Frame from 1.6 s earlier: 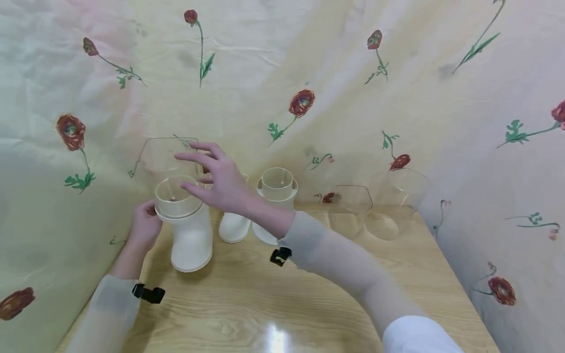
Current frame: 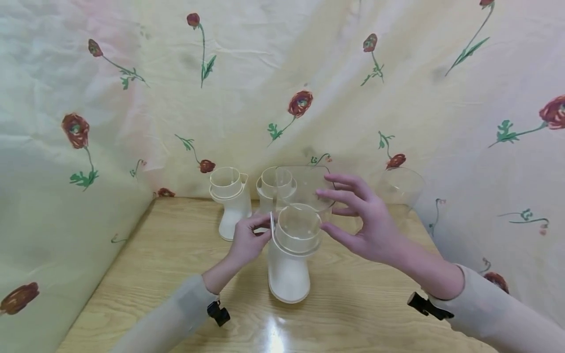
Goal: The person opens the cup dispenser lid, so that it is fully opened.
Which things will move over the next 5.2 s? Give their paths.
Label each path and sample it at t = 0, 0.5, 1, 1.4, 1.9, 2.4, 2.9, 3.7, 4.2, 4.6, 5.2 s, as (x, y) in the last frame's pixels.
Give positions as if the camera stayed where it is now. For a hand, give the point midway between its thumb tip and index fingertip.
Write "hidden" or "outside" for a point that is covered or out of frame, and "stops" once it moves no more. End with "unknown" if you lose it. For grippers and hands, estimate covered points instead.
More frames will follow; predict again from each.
white plastic dispenser base: (290, 266) (296, 270) (297, 274) (297, 274) (298, 274) (298, 276) (296, 276) (295, 274) (296, 270) stops
clear plastic dispenser cover: (302, 202) (306, 211) (308, 217) (305, 218) (305, 218) (305, 219) (303, 218) (304, 215) stops
left hand: (285, 223) (291, 230) (294, 235) (293, 237) (293, 237) (294, 238) (289, 238) (290, 244) (290, 248) (296, 240) (297, 241)
right hand: (326, 209) (333, 223) (333, 231) (328, 231) (329, 231) (326, 225) (325, 222) (322, 219) (325, 219) (315, 217) (309, 216)

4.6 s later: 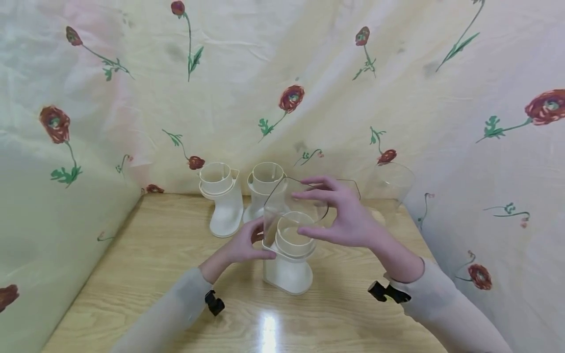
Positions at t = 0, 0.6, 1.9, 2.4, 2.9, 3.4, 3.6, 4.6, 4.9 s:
right hand: (306, 214) (300, 213) (296, 210) stops

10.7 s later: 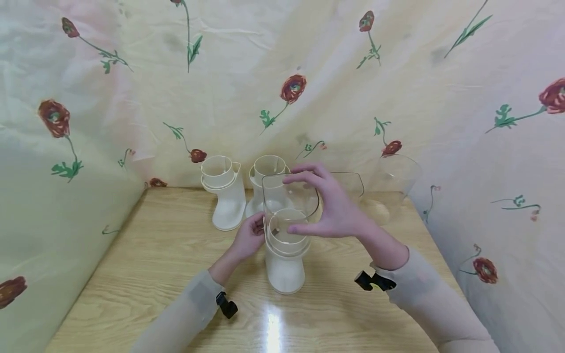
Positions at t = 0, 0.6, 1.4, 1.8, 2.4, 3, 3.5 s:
white plastic dispenser base: (285, 262) (282, 263) (278, 258) (269, 255) (227, 242) (189, 226) (182, 209)
clear plastic dispenser cover: (290, 204) (289, 203) (289, 190) (302, 178) (322, 170) (323, 175) (320, 181)
left hand: (283, 226) (282, 225) (276, 221) (268, 222) (226, 208) (189, 192) (176, 179)
right hand: (294, 206) (294, 206) (296, 193) (309, 177) (333, 166) (333, 166) (328, 170)

